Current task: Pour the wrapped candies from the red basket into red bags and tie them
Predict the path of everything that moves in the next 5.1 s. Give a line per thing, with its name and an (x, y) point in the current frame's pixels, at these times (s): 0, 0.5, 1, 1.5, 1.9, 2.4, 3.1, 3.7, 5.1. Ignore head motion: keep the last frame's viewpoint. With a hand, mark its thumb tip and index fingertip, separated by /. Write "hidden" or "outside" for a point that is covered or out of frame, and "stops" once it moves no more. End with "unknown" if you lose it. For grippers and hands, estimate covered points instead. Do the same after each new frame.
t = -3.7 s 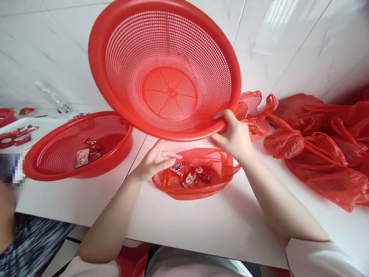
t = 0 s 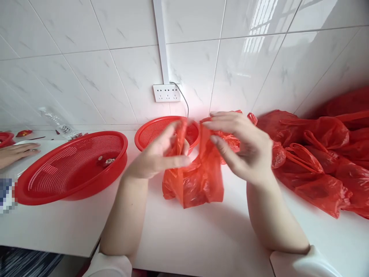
red plastic bag: (194, 175) (188, 188) (183, 173) (187, 168) (184, 176) (203, 170) (248, 159) (301, 144) (301, 144)
red bag stuffed with bags: (231, 137) (231, 137) (231, 137) (231, 137) (231, 137) (231, 137) (231, 137) (231, 137) (218, 146)
left hand: (194, 161)/(195, 129) (192, 139)/(196, 158) (189, 147)/(190, 146) (180, 161)/(194, 160) (180, 150)/(188, 141) (169, 163)/(172, 166) (170, 157)/(174, 162) (174, 159)/(177, 163) (222, 163)/(222, 146)
right hand: (217, 139)/(206, 128) (205, 148)/(189, 137) (202, 165)/(195, 167) (190, 143)/(181, 143) (197, 143)/(194, 144) (235, 155)/(231, 156) (261, 151)/(252, 140) (278, 127)/(277, 121) (230, 144)/(232, 140)

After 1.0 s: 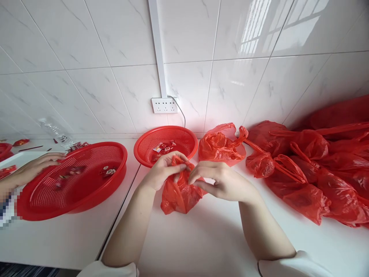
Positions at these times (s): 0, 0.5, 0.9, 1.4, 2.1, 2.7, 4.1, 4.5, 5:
red plastic bag: (182, 190) (186, 182) (183, 190) (201, 181) (243, 171) (292, 158) stops
red plastic bag: hidden hidden hidden hidden hidden hidden (218, 145) (239, 138) (236, 137)
red bag stuffed with bags: (222, 146) (222, 146) (222, 146) (222, 146) (222, 146) (222, 146) (214, 157) (218, 152) (226, 142)
left hand: (188, 164)/(189, 162) (179, 175)/(193, 174) (179, 164)/(187, 156) (168, 175)/(171, 178) (169, 168)/(173, 172) (173, 169)/(176, 173) (219, 174)/(219, 158) (214, 170)/(210, 161) (216, 145)/(219, 143)
right hand: (200, 183)/(194, 186) (189, 158)/(180, 157) (195, 158)/(192, 158) (231, 166)/(227, 167) (255, 164)/(246, 153) (269, 141)/(268, 135) (226, 155)/(228, 152) (254, 138)/(250, 138) (236, 141)/(233, 133)

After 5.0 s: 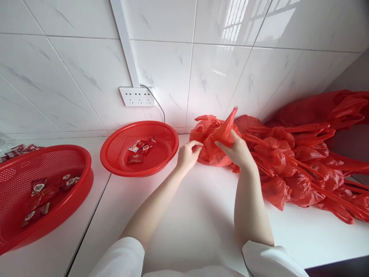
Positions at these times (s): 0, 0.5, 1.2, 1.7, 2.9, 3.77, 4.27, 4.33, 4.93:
red plastic bag: (220, 138) (188, 155) (152, 225) (110, 251) (123, 253) (139, 209) (159, 217) (159, 204) (167, 200)
red bag stuffed with bags: (210, 144) (223, 138) (213, 147) stops
left hand: (199, 147)/(203, 146) (146, 139)/(141, 138) (134, 193)/(126, 206) (82, 214)/(84, 222) (115, 191)/(108, 203) (116, 184)/(123, 189) (155, 212)/(151, 214) (155, 206)/(151, 208) (159, 232)/(165, 235)
right hand: (221, 143)/(218, 134) (212, 149)/(210, 143) (181, 233)/(179, 212) (172, 195)/(165, 186) (183, 271)/(172, 253) (172, 184)/(170, 184) (177, 196)/(185, 198) (183, 190)/(193, 197) unknown

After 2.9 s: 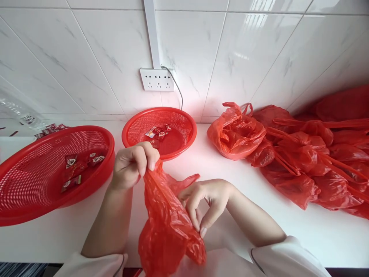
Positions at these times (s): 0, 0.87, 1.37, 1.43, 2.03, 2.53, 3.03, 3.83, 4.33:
red plastic bag: (168, 219) (176, 183) (187, 194) (185, 183) (187, 181) (183, 179) (181, 180) (176, 197) (176, 197)
left hand: (148, 165)/(140, 176) (145, 159)/(151, 165) (175, 191)/(172, 193) (175, 186)/(171, 187) (176, 210)/(182, 213) (165, 184)/(175, 183) (160, 190)/(161, 180) (155, 151)/(163, 170) (158, 164)/(163, 161)
right hand: (211, 245)/(198, 228) (194, 166)/(193, 166) (200, 179)/(207, 182) (205, 174)/(214, 181) unknown

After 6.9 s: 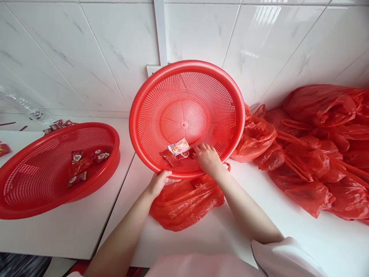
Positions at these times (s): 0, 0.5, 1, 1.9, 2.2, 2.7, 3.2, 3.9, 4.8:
white and orange candy packet: (179, 147) (179, 147) (179, 147) (189, 147) (189, 152) hidden hidden hidden hidden
red candy packet with white circles: hidden hidden hidden hidden hidden (181, 156) (189, 150) (187, 162) (193, 151)
right hand: (195, 154)/(194, 152) (193, 149)/(186, 145) (187, 177)/(191, 180) (192, 147)/(189, 147) (191, 150)/(190, 152) (188, 168)/(181, 168) (186, 151)/(184, 152) (190, 163)/(188, 160) (190, 151)/(191, 149)

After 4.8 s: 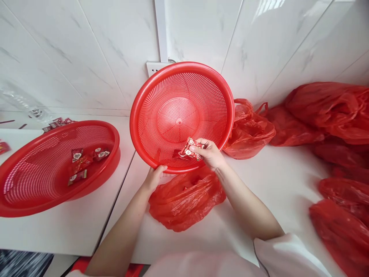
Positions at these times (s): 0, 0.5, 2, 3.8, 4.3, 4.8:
red plastic mesh basket: (182, 119) (185, 120) (193, 57) (56, 166) (51, 169) (51, 169)
red plastic bag: (187, 200) (187, 200) (187, 200) (187, 200) (187, 200) (206, 194)
red candy packet with white circles: (193, 149) (178, 194) (178, 194) (178, 194) (178, 194) hidden
dark red candy packet: (180, 155) (184, 156) (192, 184) (192, 184) (192, 184) hidden
left hand: (167, 165)/(171, 162) (169, 166)/(172, 160) (127, 159)/(101, 153) unknown
right hand: (190, 149)/(191, 147) (184, 161)/(180, 150) (220, 133)/(228, 124) (103, 178)/(111, 147) (201, 152)/(199, 147) (253, 131)/(251, 125)

